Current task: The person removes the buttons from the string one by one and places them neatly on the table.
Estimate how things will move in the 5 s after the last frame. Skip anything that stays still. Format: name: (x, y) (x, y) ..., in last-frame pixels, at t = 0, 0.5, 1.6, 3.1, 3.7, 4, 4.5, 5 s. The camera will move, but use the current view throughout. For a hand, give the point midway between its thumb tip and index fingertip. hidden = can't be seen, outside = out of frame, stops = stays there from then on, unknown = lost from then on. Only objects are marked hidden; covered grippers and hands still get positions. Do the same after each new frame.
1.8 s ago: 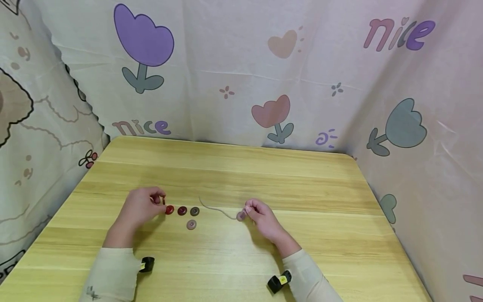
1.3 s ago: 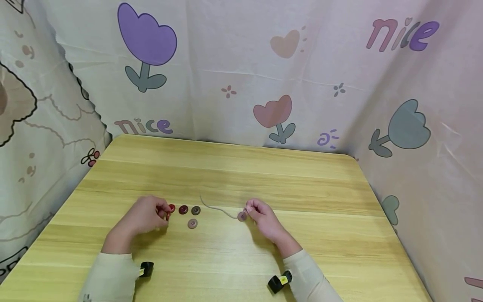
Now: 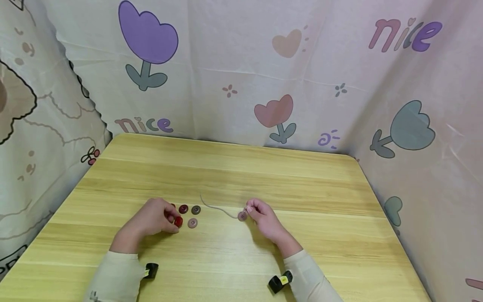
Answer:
mauve button: (242, 216) (242, 215) (243, 216) (243, 216) (237, 213) (234, 207) (228, 205) (227, 206)
thin string: (220, 209) (220, 208) (220, 209) (234, 215) (233, 209) stops
left hand: (172, 229) (172, 228) (193, 216) (227, 219) (223, 213) (223, 203) (225, 202) (224, 210)

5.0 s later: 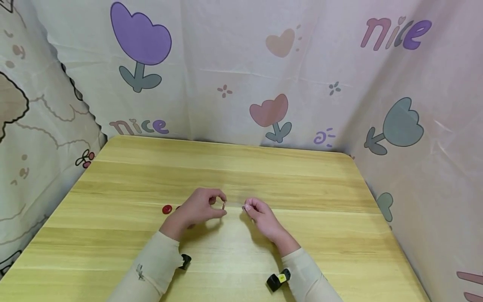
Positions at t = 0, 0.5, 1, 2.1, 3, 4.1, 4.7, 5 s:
mauve button: (223, 206) (220, 203) (212, 198) (197, 197) (182, 197) (166, 198) (162, 210) (160, 218)
thin string: (232, 206) (229, 205) (223, 203) (216, 203) (211, 203) (207, 202) (211, 212) (211, 211)
left hand: (221, 211) (217, 208) (209, 203) (192, 202) (177, 201) (161, 202) (156, 215) (155, 223)

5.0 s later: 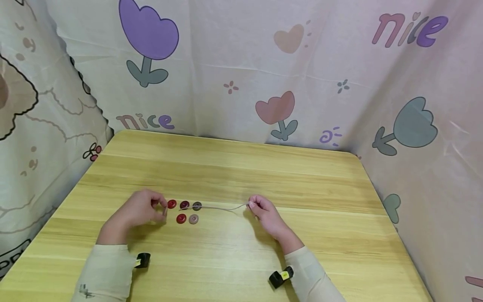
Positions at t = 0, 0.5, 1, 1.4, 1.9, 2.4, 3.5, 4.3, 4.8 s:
thin string: (214, 207) (214, 207) (215, 208) (214, 208) (215, 207) (215, 208) (234, 209) (243, 206) (244, 204)
left hand: (159, 217) (161, 224) (161, 223) (160, 222) (165, 213) (184, 208) (223, 209) (238, 210) (238, 206)

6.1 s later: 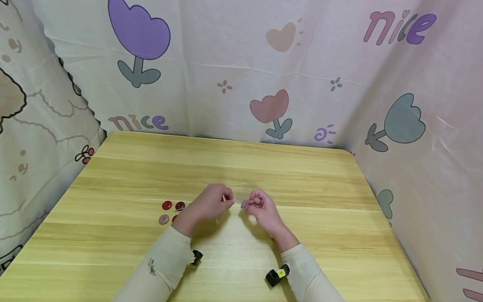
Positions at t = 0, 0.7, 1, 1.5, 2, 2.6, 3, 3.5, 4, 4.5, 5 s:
mauve button: (244, 204) (241, 205) (241, 205) (241, 205) (239, 204) (233, 202) (228, 200) (222, 197) (215, 194) (207, 191) (201, 189)
thin string: (235, 202) (234, 203) (234, 201) (187, 208) (187, 208) (238, 204) (235, 202) (231, 201) (227, 199) (223, 197) (220, 196)
left hand: (227, 206) (228, 204) (231, 205) (237, 209) (237, 210) (229, 208) (224, 206) (218, 203) (210, 199) (202, 195) (196, 193)

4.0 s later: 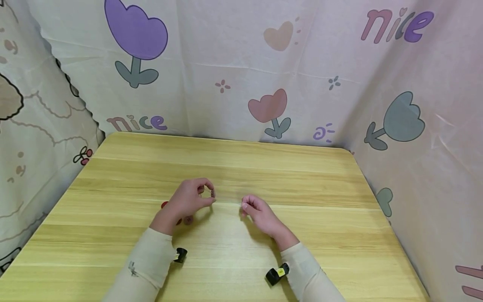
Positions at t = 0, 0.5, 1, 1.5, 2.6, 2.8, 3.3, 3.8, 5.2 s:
mauve button: (214, 194) (206, 191) (200, 189) (191, 187) (181, 186) (179, 186) (172, 183) (161, 182) (172, 206)
thin string: (226, 199) (222, 197) (219, 196) (214, 194) (210, 195) (209, 195) (207, 194) (204, 193) (210, 204)
left hand: (209, 199) (201, 195) (195, 193) (186, 191) (174, 189) (173, 189) (165, 186) (155, 185) (165, 212)

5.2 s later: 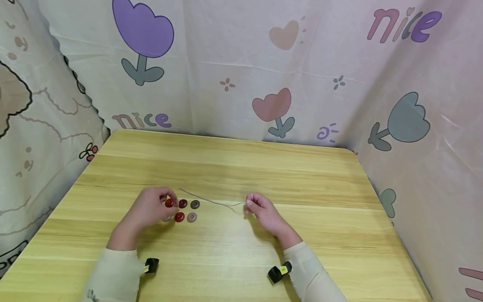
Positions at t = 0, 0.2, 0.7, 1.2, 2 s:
mauve button: (176, 203) (178, 208) (182, 221) (188, 228) (189, 231)
left hand: (169, 208) (173, 214) (174, 227) (180, 232) (182, 234)

